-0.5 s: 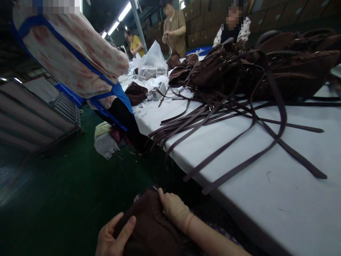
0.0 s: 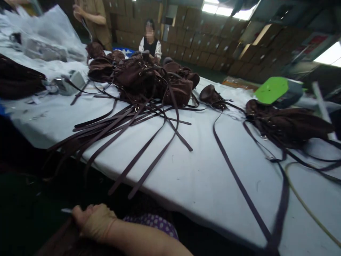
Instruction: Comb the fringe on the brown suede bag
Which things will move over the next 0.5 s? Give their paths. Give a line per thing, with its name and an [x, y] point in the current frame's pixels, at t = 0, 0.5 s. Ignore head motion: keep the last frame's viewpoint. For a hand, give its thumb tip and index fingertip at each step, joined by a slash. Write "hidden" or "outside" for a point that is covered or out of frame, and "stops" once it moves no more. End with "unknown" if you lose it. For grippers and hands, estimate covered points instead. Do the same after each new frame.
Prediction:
right hand: [75, 232]/[76, 211] [77, 255]/[68, 242]

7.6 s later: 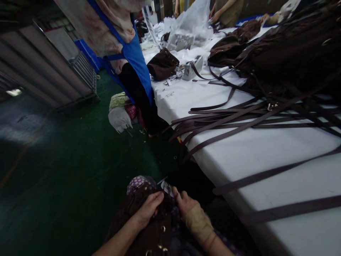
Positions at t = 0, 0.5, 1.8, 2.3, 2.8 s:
brown suede fringed bag: [147, 224] [139, 230] [147, 231] [147, 232] [143, 230]
pale plastic comb: [167, 188] hidden [180, 194] [175, 193] [171, 192]
left hand: [164, 193]/[165, 196] [150, 190]/[152, 199] outside outside outside

